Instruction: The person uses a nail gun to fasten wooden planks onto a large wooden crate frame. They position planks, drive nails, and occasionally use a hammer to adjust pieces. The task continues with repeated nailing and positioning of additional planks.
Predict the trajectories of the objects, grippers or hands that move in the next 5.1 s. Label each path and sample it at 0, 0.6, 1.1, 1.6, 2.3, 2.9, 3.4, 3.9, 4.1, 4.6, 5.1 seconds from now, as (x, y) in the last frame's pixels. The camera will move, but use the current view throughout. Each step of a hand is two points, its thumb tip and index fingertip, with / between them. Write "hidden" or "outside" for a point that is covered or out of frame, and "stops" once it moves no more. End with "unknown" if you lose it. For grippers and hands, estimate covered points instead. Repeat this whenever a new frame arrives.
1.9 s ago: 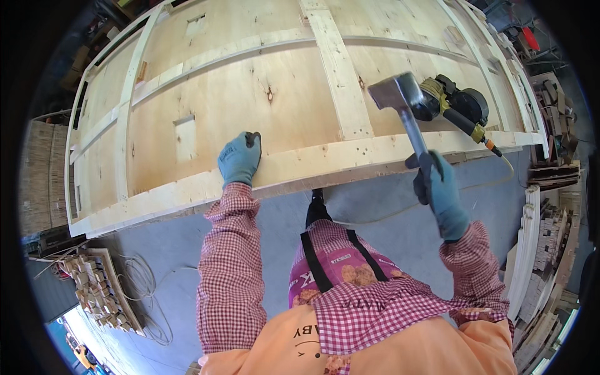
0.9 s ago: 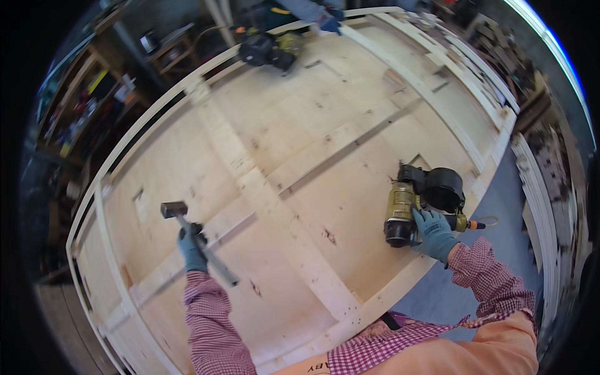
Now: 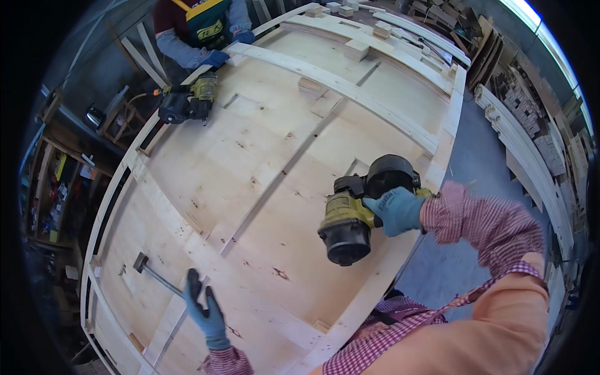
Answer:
yellow and black coil nail gun: (364, 208) (508, 162) (481, 107) (468, 106) (467, 107) (469, 108) (474, 113) (462, 110) (448, 119) (452, 113) (473, 103)
left hand: (207, 291)/(189, 275) (370, 219)/(361, 206) (329, 137)/(310, 126) (322, 137)/(306, 128) (379, 141)/(364, 144) (407, 143)/(385, 142) (423, 118)/(412, 102) (388, 208)/(375, 201) (386, 218)/(371, 214) (387, 215)/(373, 211) (380, 219)/(369, 217)
right hand: (389, 227)/(376, 207) (515, 184)/(503, 167) (500, 122)/(485, 113) (487, 119)/(471, 111) (482, 121)/(473, 115) (482, 119)/(475, 117) (488, 129)/(481, 128) (487, 126)/(473, 117) (472, 128)/(452, 125) (478, 125)/(460, 119) (495, 121)/(478, 111)

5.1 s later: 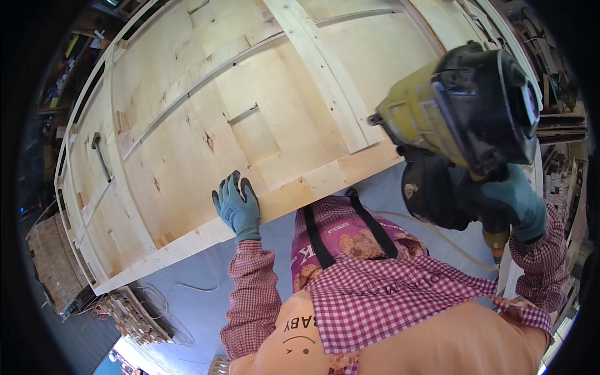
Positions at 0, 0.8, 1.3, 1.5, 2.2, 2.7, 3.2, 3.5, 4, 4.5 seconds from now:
yellow and black coil nail gun: (459, 131) (448, 111) (448, 147) (459, 147) (463, 168) (440, 174) (456, 173) (465, 159) (470, 140) (455, 138)
left hand: (246, 182)/(238, 174) (247, 183)/(240, 176) (243, 180)/(238, 174) (243, 180)/(238, 173) (300, 156)/(291, 142) stops
right hand: (477, 194)/(465, 152) (474, 175)/(460, 144) (464, 197)/(452, 159) (472, 201)/(464, 167) (472, 224)/(462, 198) (449, 223)/(442, 201) (466, 227)/(460, 224) (471, 209)/(466, 200) (486, 198)/(479, 193) (469, 196)/(465, 189)

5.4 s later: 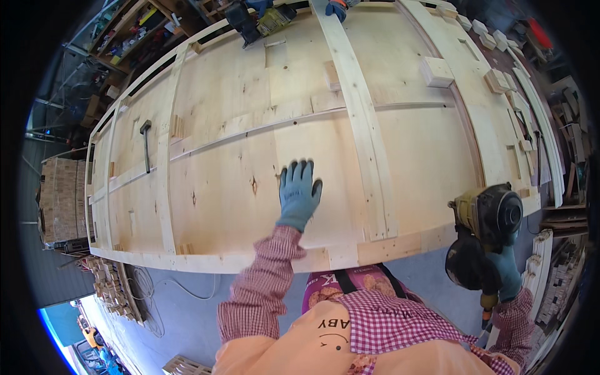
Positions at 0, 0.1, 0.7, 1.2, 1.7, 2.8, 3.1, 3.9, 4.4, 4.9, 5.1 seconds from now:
yellow and black coil nail gun: (483, 232) (484, 223) (453, 204) (435, 200) stops
left hand: (319, 180)/(310, 161) (321, 143)/(310, 120) (330, 125)/(315, 98) (327, 125)/(312, 98) (324, 129)/(311, 101) (318, 132)/(309, 102) (315, 133)/(307, 102) (320, 130)/(308, 101) (312, 129)/(308, 100) (320, 127)/(308, 100) (312, 129)/(307, 100)
right hand: (483, 254)/(485, 222) (485, 246)/(487, 215) (450, 225)/(462, 199) (431, 140)/(434, 128) (447, 86)/(425, 57) (463, 82)/(479, 61) (438, 97)/(463, 84) (437, 98)/(463, 83) (434, 119)/(438, 104) stops

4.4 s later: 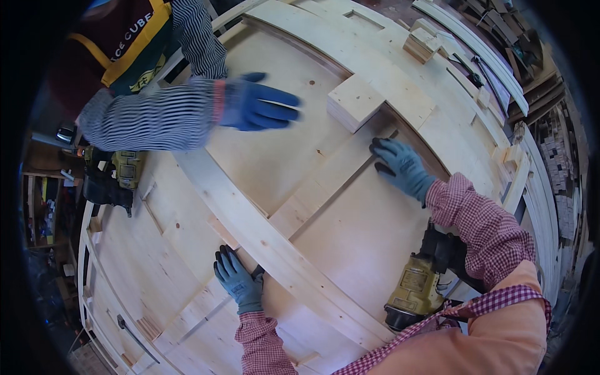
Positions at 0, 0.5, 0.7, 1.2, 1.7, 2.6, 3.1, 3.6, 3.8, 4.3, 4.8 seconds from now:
small wooden block: (224, 233) (224, 233) (224, 233) (224, 233) (224, 233) (229, 222) (240, 208) (246, 204) (247, 203) (251, 202) (241, 213)
left hand: (254, 269)/(226, 249) (261, 264)/(227, 249) (254, 270)/(226, 249) (259, 265)/(225, 249) (260, 265)/(226, 247) (249, 243)/(233, 224) (245, 244)/(232, 220) (246, 247)/(235, 225) (246, 246)/(236, 223) (247, 245)/(234, 222) (234, 243)/(219, 227)
right hand: (379, 165)/(375, 142) (376, 159)/(372, 136) (375, 158)/(371, 136) (374, 158)/(370, 136) (375, 154)/(370, 131) (266, 211)/(244, 177) (272, 213)/(246, 165) (271, 216)/(244, 171) (272, 215)/(244, 170) (276, 213)/(246, 167) (371, 199)/(349, 156)

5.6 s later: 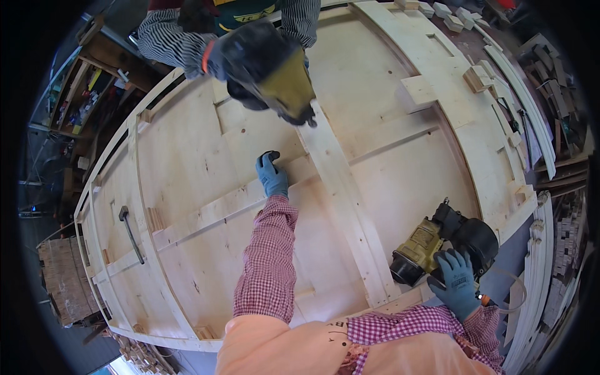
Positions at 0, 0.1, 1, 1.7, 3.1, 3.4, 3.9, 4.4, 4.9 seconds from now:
yellow and black coil nail gun: (442, 246) (442, 246) (442, 246) (442, 245) (535, 287) (544, 272) (560, 210) (545, 169) (534, 171)
long pale wooden plank: hidden hidden hidden hidden (472, 128) (472, 128) (472, 128) (484, 117) (475, 127)
left hand: (274, 168)/(275, 155) (274, 168)/(276, 155) (278, 166)/(279, 154) (274, 170)/(274, 157) (476, 251)/(475, 224) (474, 254)/(472, 228) (489, 234)/(492, 215) (519, 180)/(507, 179) (515, 185)/(507, 186)
right hand: (432, 281)/(439, 257) (429, 285)/(437, 260) (430, 279)/(438, 248) (437, 274)/(439, 246) (531, 310)/(534, 294) (542, 293)/(541, 278) (563, 230)/(561, 217) (548, 180)/(545, 175) (538, 181)/(534, 175)

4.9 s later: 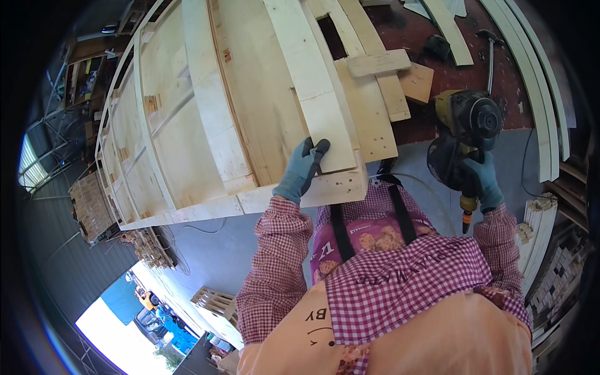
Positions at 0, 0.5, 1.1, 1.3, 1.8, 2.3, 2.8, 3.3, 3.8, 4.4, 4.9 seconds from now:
yellow and black coil nail gun: (464, 136) (467, 136) (460, 189) (460, 198) (447, 204) (435, 214) (452, 219) (455, 179) (471, 87) (444, 63) (437, 68)
long pale wooden plank: (300, 52) (313, 50) (309, 36) (313, 36) (321, 36) (305, 31) (303, 25) (299, 0) (295, 9) (287, 16) (300, 17)
left hand: (327, 142)/(328, 140) (334, 143)/(334, 141) (333, 138)/(332, 143) (337, 134)/(333, 138) (340, 133)/(332, 137) (334, 134)/(330, 132) (328, 103)/(330, 101) (338, 107)/(337, 106) (336, 112)/(333, 112) (329, 117)/(325, 116) (336, 115)/(329, 117)
right hand: (464, 159)/(465, 145) (463, 159)/(464, 152) (449, 245)/(451, 229) (444, 255)/(442, 241) (432, 262)/(433, 241) (424, 278)/(424, 260) (438, 280)/(435, 267) (454, 221)/(462, 186) (474, 106)/(474, 93) (434, 87)/(449, 64) (460, 74)/(461, 62)

